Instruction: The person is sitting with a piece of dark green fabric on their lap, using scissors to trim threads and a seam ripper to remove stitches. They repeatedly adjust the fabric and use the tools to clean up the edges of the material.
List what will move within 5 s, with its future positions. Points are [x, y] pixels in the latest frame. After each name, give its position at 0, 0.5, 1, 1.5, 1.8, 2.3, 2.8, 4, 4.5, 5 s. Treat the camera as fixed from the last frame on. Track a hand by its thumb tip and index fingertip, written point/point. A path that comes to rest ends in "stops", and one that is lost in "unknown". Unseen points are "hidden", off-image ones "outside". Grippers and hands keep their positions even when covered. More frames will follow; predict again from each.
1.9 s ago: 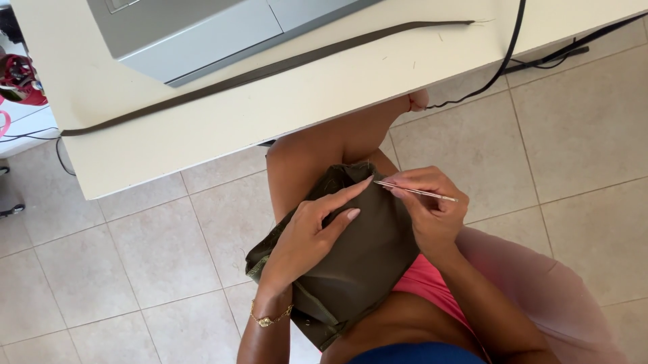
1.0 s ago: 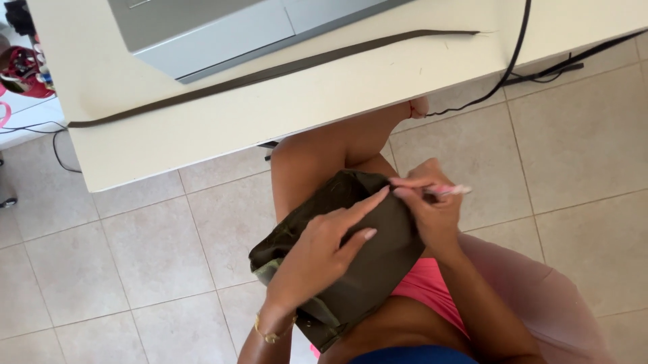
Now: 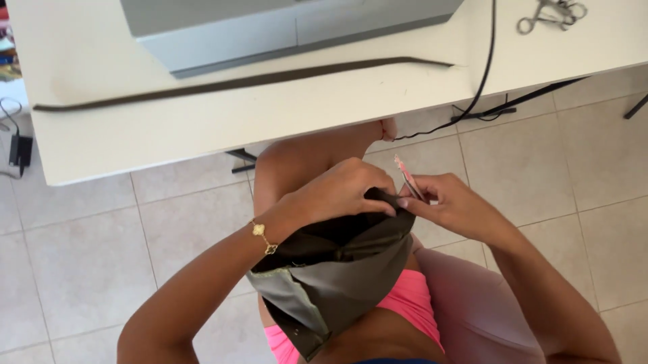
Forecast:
dark green fabric piece: [334, 273] [340, 263] [341, 261] [335, 251] [321, 257] [413, 315] [340, 305] [333, 251] stops
pink-handled tweezers: [410, 180] [421, 174] [420, 172] [470, 183] [504, 191] [590, 210] [468, 197] [376, 254] stops
left hand: [395, 209]/[395, 198] [405, 188]/[408, 186] [401, 181]/[403, 179] [353, 168]/[361, 148] [356, 197]/[371, 176] [347, 228]/[346, 235] [302, 302]/[317, 293] [319, 246]/[337, 234] stops
right hand: [400, 203]/[409, 212] [410, 189]/[418, 207] [409, 190]/[412, 204] [430, 193]/[416, 192] [334, 297]/[344, 280] [578, 223]/[526, 239] [424, 204]/[425, 225] [359, 253]/[357, 243] stops

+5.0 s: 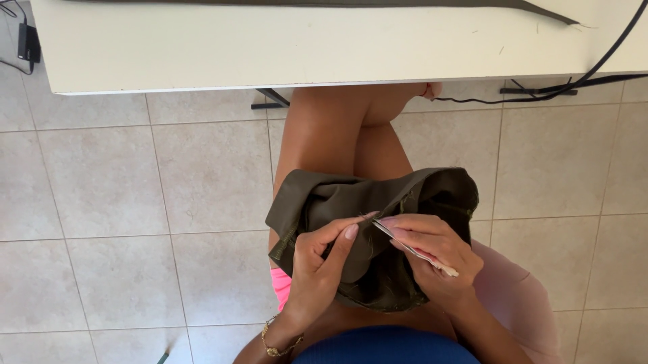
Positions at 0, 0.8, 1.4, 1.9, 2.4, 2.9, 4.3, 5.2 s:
pink-handled tweezers: [416, 249] [410, 254] [432, 241] [447, 248] [440, 235] [434, 243] [409, 244] [579, 176]
left hand: [355, 226]/[375, 214] [355, 227]/[376, 215] [353, 227]/[373, 217] [351, 224]/[372, 215] [352, 223]/[373, 213] [343, 219]/[365, 211] [339, 218]/[361, 219] [331, 221]/[352, 217]
right hand: [391, 237]/[397, 234] [381, 242]/[391, 239] [406, 229]/[409, 232] [421, 231]/[428, 230] [413, 224]/[420, 223] [411, 231]/[416, 231] [389, 242]/[389, 242] [578, 173]/[558, 164]

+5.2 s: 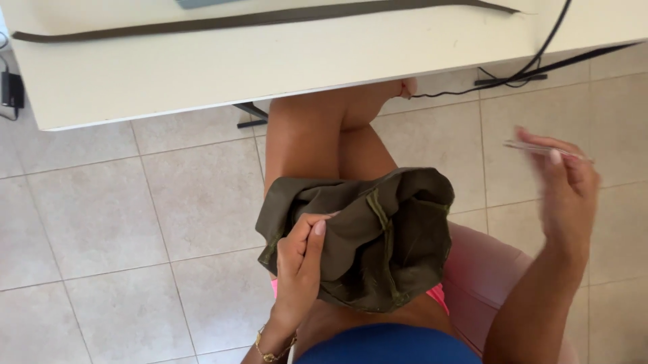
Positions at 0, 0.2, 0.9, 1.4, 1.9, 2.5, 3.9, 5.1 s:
dark green fabric piece: [359, 238] [367, 241] outside outside [295, 301] outside outside outside
pink-handled tweezers: [547, 151] [547, 154] [482, 264] [387, 294] [408, 223] [395, 228] [526, 316] [415, 209]
left hand: [320, 223]/[340, 217] [321, 223]/[343, 217] [234, 248]/[276, 204] [317, 196]/[321, 190] [252, 234]/[241, 199] [268, 291]/[267, 312] [423, 307]/[421, 303] [381, 269]/[368, 187]
right hand: [545, 148]/[527, 142] [543, 140]/[527, 150] [429, 253]/[470, 274] [366, 305]/[410, 313] [381, 222]/[420, 234] [368, 229]/[404, 241] [475, 270]/[470, 267] [396, 207]/[402, 224]

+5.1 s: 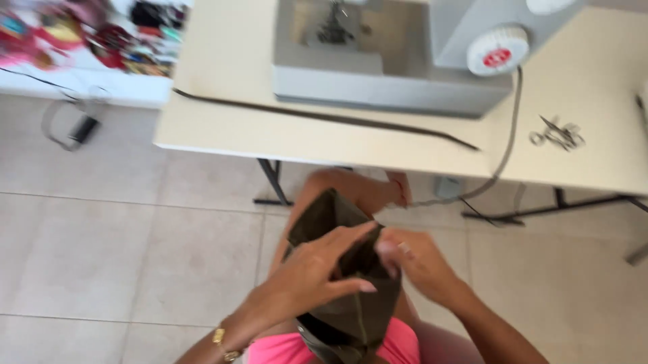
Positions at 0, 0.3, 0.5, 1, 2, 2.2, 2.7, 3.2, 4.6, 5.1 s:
dark green fabric piece: [344, 278] [382, 282] [388, 239] [388, 239] [330, 243] [333, 258] [329, 234] [331, 231] [332, 230] [349, 229]
pink-handled tweezers: [403, 250] [365, 199] [383, 153] [454, 225] [390, 239] [369, 230] [401, 242] [393, 258] [403, 255] [420, 150]
left hand: [372, 285]/[372, 223] [337, 199]/[341, 192] [294, 104]/[294, 98] outside [317, 277]/[307, 277] [327, 266]/[319, 268] [354, 251]/[359, 242] [354, 252]/[360, 238] [355, 251]/[361, 237] [353, 256]/[351, 246]
right hand: [389, 240]/[391, 266] [344, 195]/[326, 208] [386, 130]/[346, 123] [451, 219]/[432, 195] [378, 238]/[367, 245] [360, 223]/[356, 224] [385, 244]/[383, 238] [366, 255]/[374, 256] [381, 247]/[390, 253] [421, 153]/[423, 148]

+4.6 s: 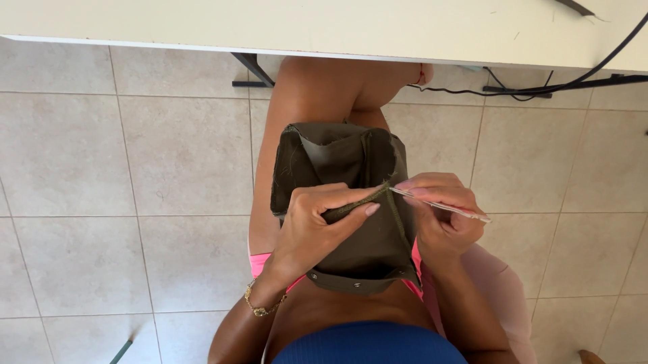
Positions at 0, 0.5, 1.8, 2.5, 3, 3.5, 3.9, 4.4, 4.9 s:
pink-handled tweezers: [440, 205] [499, 32] [491, 5] stops
small silver scissors: outside outside hidden [398, 242] [397, 235] [395, 240] [399, 234] [404, 242] [406, 242]
left hand: [374, 205]/[385, 186] [370, 206]/[367, 191] [361, 211]/[371, 197] [373, 206]/[383, 199] [381, 213]/[394, 206] [379, 219]/[387, 210] [385, 224]/[394, 218] [386, 223]/[402, 213] [387, 221]/[403, 213]
right hand: [409, 189]/[420, 196] [500, 35]/[506, 25] unknown

